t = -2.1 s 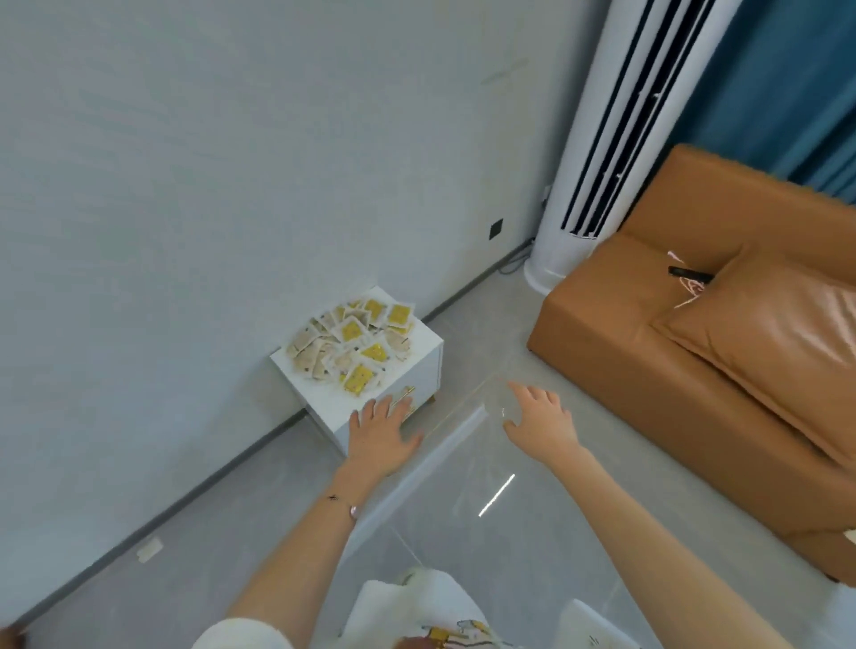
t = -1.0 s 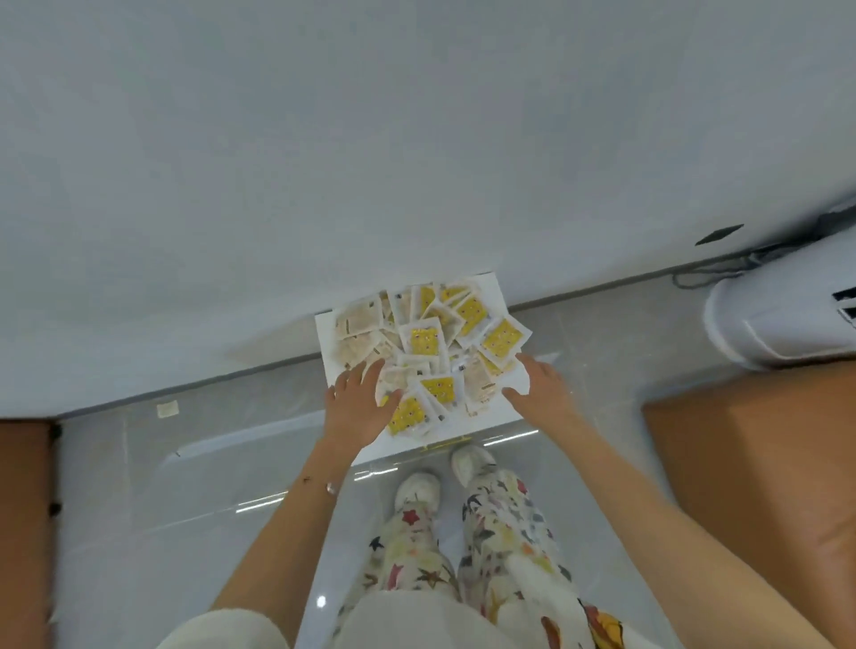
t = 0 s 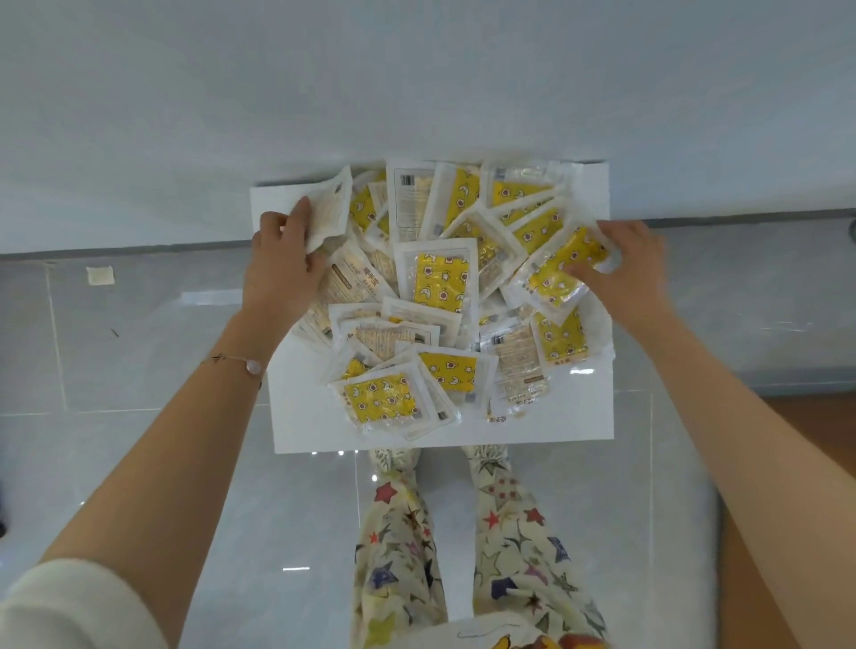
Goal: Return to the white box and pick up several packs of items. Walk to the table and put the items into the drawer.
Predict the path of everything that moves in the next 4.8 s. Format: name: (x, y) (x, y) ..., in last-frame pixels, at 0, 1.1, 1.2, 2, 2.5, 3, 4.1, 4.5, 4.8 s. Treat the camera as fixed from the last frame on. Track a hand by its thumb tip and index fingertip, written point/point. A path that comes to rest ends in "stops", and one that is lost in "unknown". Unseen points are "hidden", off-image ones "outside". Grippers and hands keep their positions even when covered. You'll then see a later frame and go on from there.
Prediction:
bunch of yellow and white packets: (325, 214) (323, 356) (311, 381) outside outside outside outside outside outside
bunch of yellow and white packets: (564, 265) (609, 314) (607, 321) outside hidden hidden outside outside outside
left hand: (321, 247)/(302, 201) (292, 339)/(286, 317) (274, 357)/(267, 333) outside outside outside outside outside outside
right hand: (562, 269)/(588, 232) (612, 316)/(630, 277) (615, 325)/(617, 279) unknown

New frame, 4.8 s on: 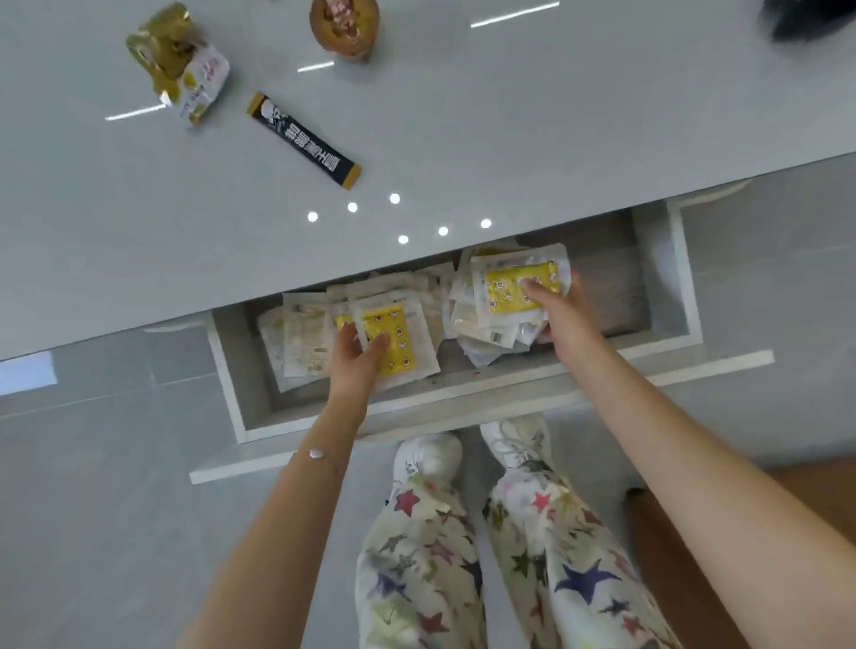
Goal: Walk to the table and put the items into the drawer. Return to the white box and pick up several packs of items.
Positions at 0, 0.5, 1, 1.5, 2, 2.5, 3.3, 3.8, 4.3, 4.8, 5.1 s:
bunch of yellow and white packets: (515, 290) (474, 288) stops
left hand: (384, 334)/(352, 324) (337, 345)/(308, 314) unknown
right hand: (517, 284)/(535, 270) (513, 289)/(545, 236) unknown

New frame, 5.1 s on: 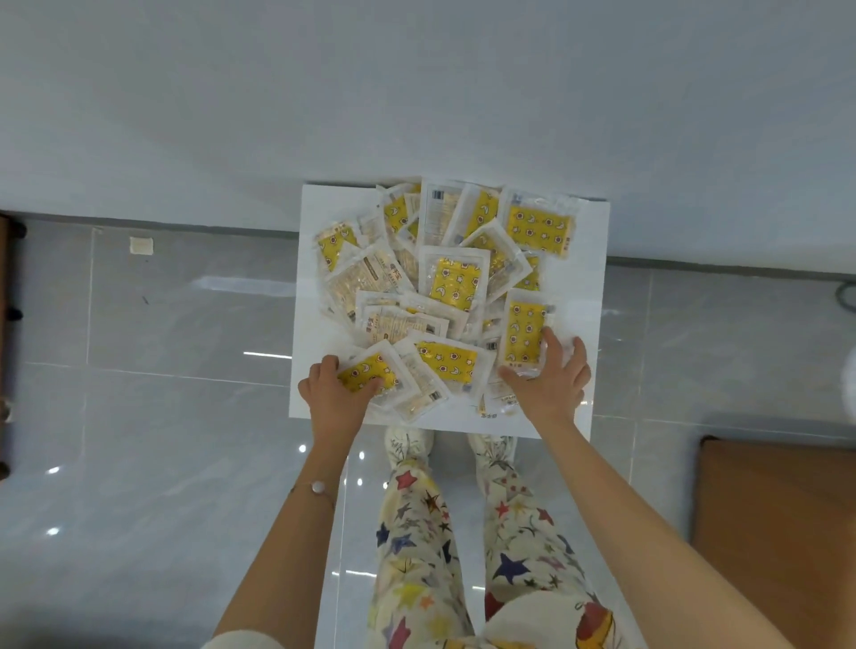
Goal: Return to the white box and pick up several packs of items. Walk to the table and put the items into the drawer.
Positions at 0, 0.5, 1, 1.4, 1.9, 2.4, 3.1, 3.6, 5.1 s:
bunch of yellow and white packets: (373, 376) (352, 370) (355, 372) (369, 385) (345, 371) (264, 411) outside outside outside
bunch of yellow and white packets: (524, 333) (544, 344) (549, 343) (560, 358) (542, 335) (520, 287) outside outside outside
left hand: (381, 382)/(345, 373) (352, 364)/(332, 361) (354, 366)/(337, 363) (366, 382)/(358, 371) (340, 369)/(321, 353) (250, 431)/(236, 395) outside outside outside
right hand: (499, 367)/(546, 329) (534, 377)/(565, 339) (546, 371)/(594, 342) (571, 384)/(588, 368) (564, 365)/(572, 349) (576, 343)/(590, 305) outside outside outside

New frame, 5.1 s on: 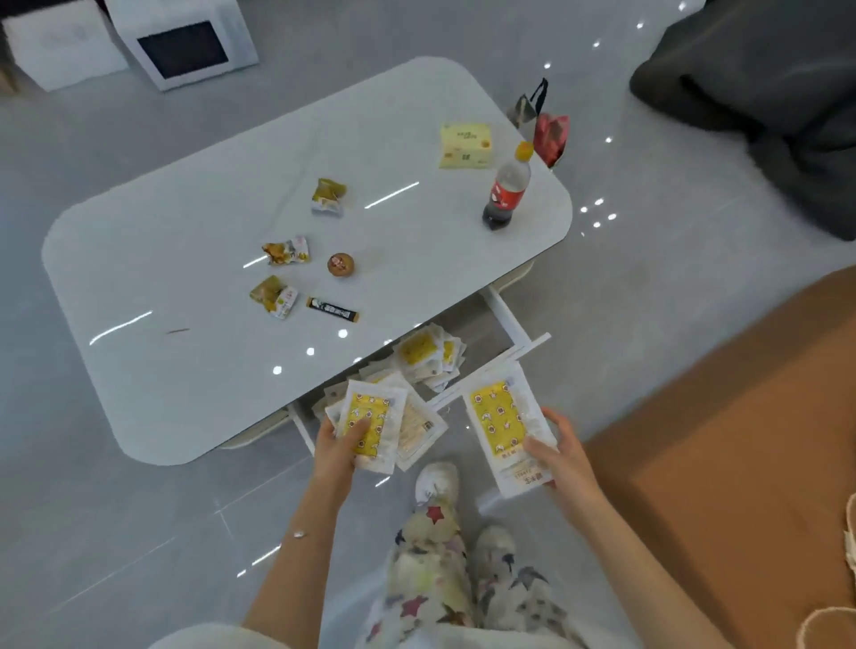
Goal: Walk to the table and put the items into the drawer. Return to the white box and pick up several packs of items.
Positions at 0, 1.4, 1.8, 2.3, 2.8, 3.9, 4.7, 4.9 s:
bunch of yellow and white packets: (374, 423) (361, 408) stops
bunch of yellow and white packets: (506, 426) (415, 359) stops
left hand: (370, 420)/(359, 409) (330, 383)/(291, 362) (260, 469)/(181, 446) outside outside unknown
right hand: (523, 444)/(534, 414) (411, 322)/(395, 291) (361, 331)/(305, 280) (149, 601)/(13, 604) outside unknown

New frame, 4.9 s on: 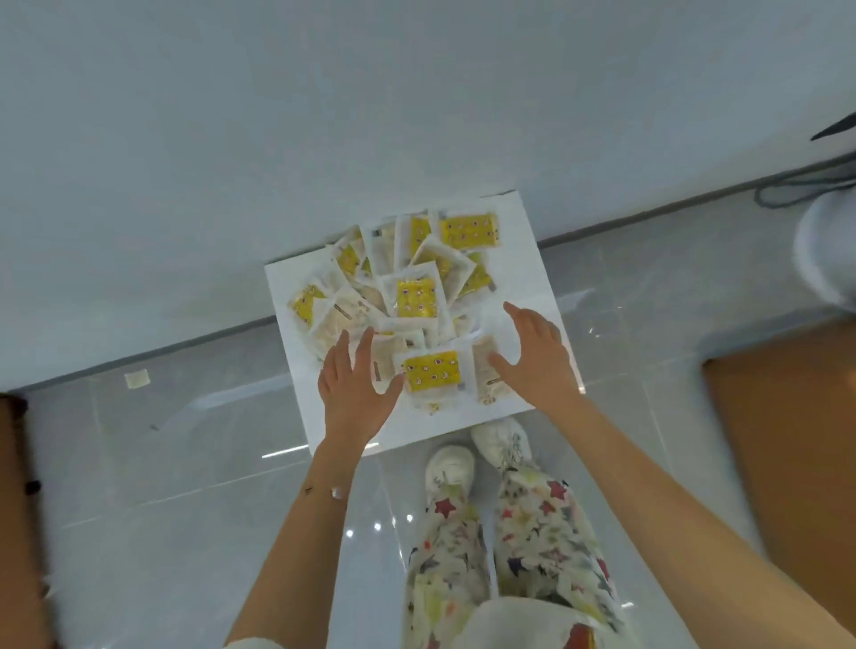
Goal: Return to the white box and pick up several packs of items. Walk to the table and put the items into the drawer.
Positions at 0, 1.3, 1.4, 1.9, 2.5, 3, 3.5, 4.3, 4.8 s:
bunch of beige and white packets: (393, 352) (355, 367) (347, 368) (330, 362) (233, 402) outside outside outside outside
bunch of yellow and white packets: (444, 265) (447, 255) (449, 252) (500, 220) (413, 287) outside outside outside outside
left hand: (401, 373)/(367, 329) (316, 355)/(309, 357) (303, 359)/(301, 360) (322, 361)/(308, 361) (211, 414)/(173, 416) outside outside outside outside
right hand: (490, 351)/(510, 301) (441, 279)/(468, 238) (449, 273)/(466, 250) (523, 226)/(526, 217) (443, 274)/(444, 238) outside outside outside outside

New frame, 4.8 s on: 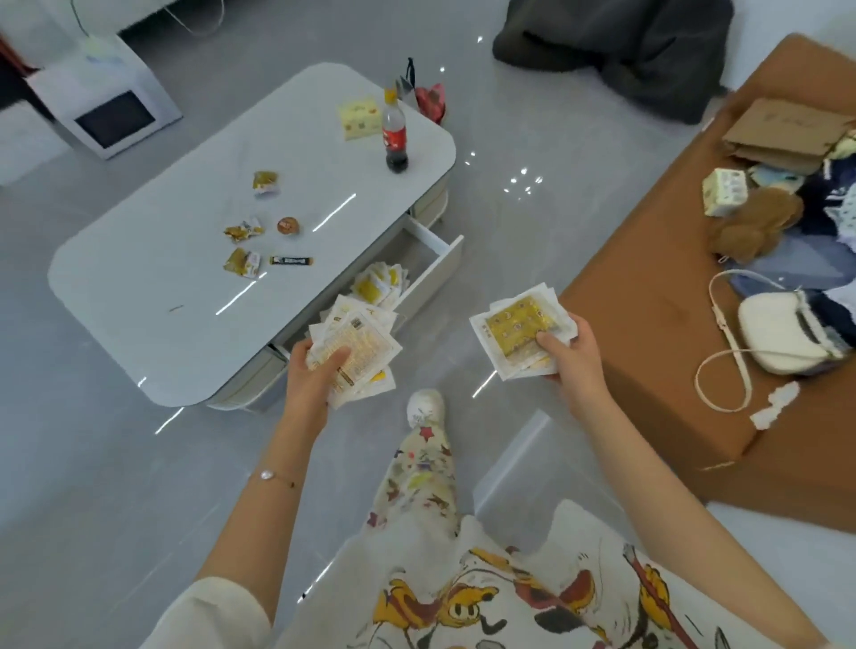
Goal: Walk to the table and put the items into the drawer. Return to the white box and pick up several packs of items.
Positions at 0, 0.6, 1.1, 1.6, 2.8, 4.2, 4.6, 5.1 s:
bunch of beige and white packets: (354, 349) (345, 292) (373, 303) (364, 307) (364, 307) hidden hidden hidden
bunch of yellow and white packets: (522, 328) (437, 232) (405, 262) (392, 238) hidden hidden hidden hidden
left hand: (347, 349)/(329, 340) (341, 285)/(330, 291) (368, 297)/(352, 305) (362, 277)/(342, 271) (159, 548)/(72, 596) outside outside outside
right hand: (536, 334)/(551, 313) (447, 235)/(449, 223) (411, 260)/(413, 252) (399, 251)/(397, 236) (171, 420)/(100, 439) outside outside outside

